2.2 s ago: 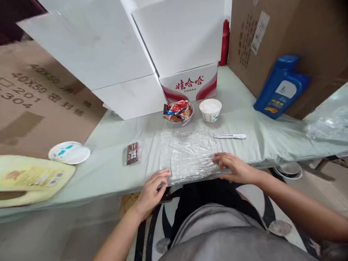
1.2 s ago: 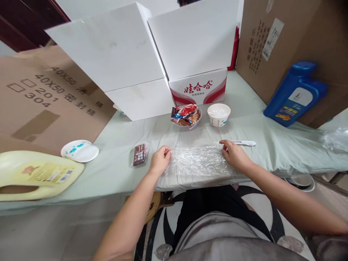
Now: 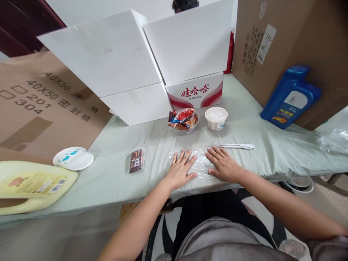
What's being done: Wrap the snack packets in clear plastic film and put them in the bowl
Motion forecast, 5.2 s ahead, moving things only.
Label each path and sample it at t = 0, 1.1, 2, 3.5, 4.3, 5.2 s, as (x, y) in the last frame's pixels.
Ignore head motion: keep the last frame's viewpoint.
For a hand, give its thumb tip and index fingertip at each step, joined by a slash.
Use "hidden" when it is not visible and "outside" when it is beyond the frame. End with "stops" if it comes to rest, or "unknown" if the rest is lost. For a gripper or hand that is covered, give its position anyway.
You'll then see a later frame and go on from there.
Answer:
clear plastic film sheet: (199, 164) (200, 168) (205, 169) (197, 166) (198, 159) (195, 153)
left hand: (197, 173)/(197, 156) (175, 167)/(173, 161) (196, 175)/(198, 166) (198, 187)/(206, 182) (193, 164)/(198, 162) (188, 159)/(192, 145)
right hand: (208, 170)/(205, 155) (225, 161)/(225, 158) (233, 179)/(226, 169) (189, 154)/(189, 153) (198, 183)/(194, 159) (198, 148)/(199, 149)

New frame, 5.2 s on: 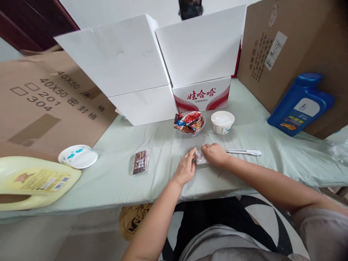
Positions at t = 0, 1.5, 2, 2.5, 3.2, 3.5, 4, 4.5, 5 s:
clear plastic film sheet: (141, 161) (141, 161) (141, 161) (141, 161) (199, 161) (193, 157) (199, 156) (190, 153) (194, 159)
brown snack packet: (140, 162) (140, 162) (140, 162) (140, 162) (192, 160) (190, 159) (195, 158) (192, 157) (192, 156)
white utility knife: (244, 152) (244, 152) (244, 152) (244, 152) (222, 151) (205, 158) (234, 152) stops
left hand: (192, 163)/(197, 149) (196, 162)/(197, 154) (194, 161)/(197, 156) (172, 159)/(173, 153) (186, 153)/(187, 154) (182, 153)/(184, 152) (196, 164)/(193, 156) (165, 160)/(165, 164) (189, 170)/(192, 161)
right hand: (203, 152)/(203, 153) (203, 153)/(202, 154) (216, 124)/(217, 122) (227, 127)/(224, 123) (227, 156)/(220, 153) (208, 165)/(200, 162) (238, 156)/(234, 153) (214, 152)/(213, 152) (219, 178)/(215, 183)

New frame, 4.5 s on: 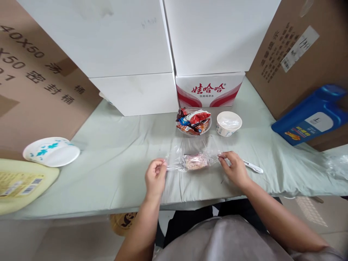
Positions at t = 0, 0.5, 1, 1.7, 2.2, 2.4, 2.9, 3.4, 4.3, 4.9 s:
clear plastic film sheet: (193, 157) (198, 165) (197, 168) (206, 165) (199, 162) (198, 159) (196, 156) (193, 156) (201, 165) (203, 165)
brown snack packet: (196, 161) (196, 161) (193, 161) (202, 148) (199, 145) (205, 144) (196, 125) (190, 114) (192, 111) (192, 111)
left hand: (165, 163)/(165, 167) (192, 177)/(197, 167) (192, 188)/(192, 191) (190, 188)/(191, 190) (188, 187)/(189, 190) (188, 187)/(189, 190) (189, 186)/(191, 188) (188, 186)/(191, 188) (180, 187)/(182, 179) (186, 188)/(185, 176)
right hand: (220, 158)/(217, 157) (224, 187)/(220, 192) (196, 172)/(188, 165) (207, 152)/(202, 147) (205, 148)/(201, 143) (208, 146)/(204, 142) (206, 130)/(192, 122) (194, 120)/(186, 111) (219, 184)/(216, 188) (227, 182)/(221, 183)

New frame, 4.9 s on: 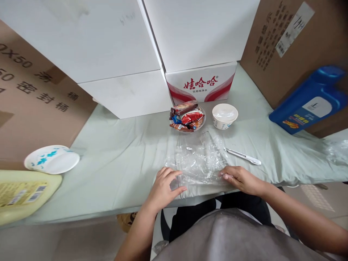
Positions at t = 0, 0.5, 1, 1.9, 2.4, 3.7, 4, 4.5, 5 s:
clear plastic film sheet: (200, 161) (196, 160) (196, 158) (191, 153) (196, 154) (193, 164) (194, 164) (194, 162) (210, 171)
left hand: (184, 185)/(183, 174) (170, 164)/(166, 161) (167, 157)/(168, 158) (163, 153)/(165, 156) (194, 168)/(193, 152) (161, 168)/(164, 167) (166, 159)/(167, 158) (185, 168)/(186, 156) (210, 190)/(212, 177)
right hand: (223, 176)/(219, 178) (221, 156)/(221, 156) (221, 148)/(219, 148) (212, 138)/(215, 141) (218, 138)/(221, 136) (223, 161)/(220, 161) (219, 155)/(221, 156) (207, 185)/(202, 160) (231, 200)/(222, 200)

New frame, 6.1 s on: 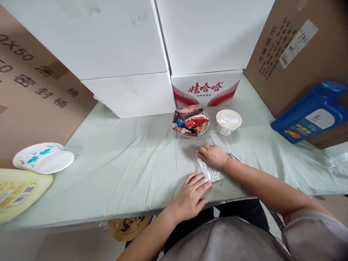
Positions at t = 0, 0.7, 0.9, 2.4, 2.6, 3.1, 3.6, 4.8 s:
clear plastic film sheet: (209, 169) (205, 165) (208, 165) (207, 166) (208, 164) (221, 133) hidden hidden
brown snack packet: (190, 111) (190, 111) (190, 111) (190, 111) (190, 111) (190, 111) (190, 111) (214, 112)
white paper cup: (228, 122) (228, 122) (228, 122) (228, 122) (228, 122) (228, 122) (235, 118) (242, 80)
clear bowl of snack packets: (191, 123) (191, 123) (191, 123) (191, 123) (191, 123) (191, 123) (191, 123) (213, 122)
left hand: (207, 201)/(213, 187) (198, 163)/(201, 164) (202, 165)/(205, 163) (203, 170)/(204, 168) (202, 170)/(203, 167) (197, 165)/(199, 163) stops
right hand: (197, 154)/(201, 153) (204, 180)/(200, 161) (210, 211)/(203, 184) (206, 159)/(208, 160) (213, 154)/(212, 152) (225, 143)/(219, 140) (229, 124)/(231, 120) (229, 128)/(228, 125)

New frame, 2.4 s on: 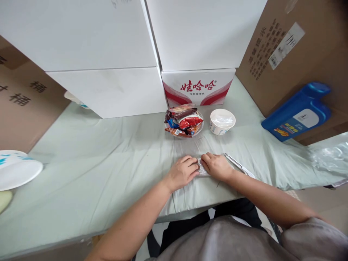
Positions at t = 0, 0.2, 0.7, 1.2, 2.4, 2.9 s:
clear plastic film sheet: (202, 167) (204, 166) (217, 134) hidden hidden hidden
brown snack packet: (182, 112) (182, 112) (182, 112) (182, 112) (208, 111) (250, 91)
white paper cup: (222, 122) (222, 122) (222, 122) (228, 117) (235, 80) (235, 80)
clear bowl of snack packets: (184, 123) (184, 123) (184, 123) (184, 123) (208, 122) (246, 99)
left hand: (198, 172)/(199, 170) (197, 172)/(199, 169) (192, 168)/(194, 165) (191, 168)/(194, 167) stops
right hand: (201, 161)/(203, 161) (208, 155)/(207, 153) (221, 143)/(215, 141) (223, 124)/(224, 119) (223, 128)/(222, 125) (250, 112)/(254, 111)

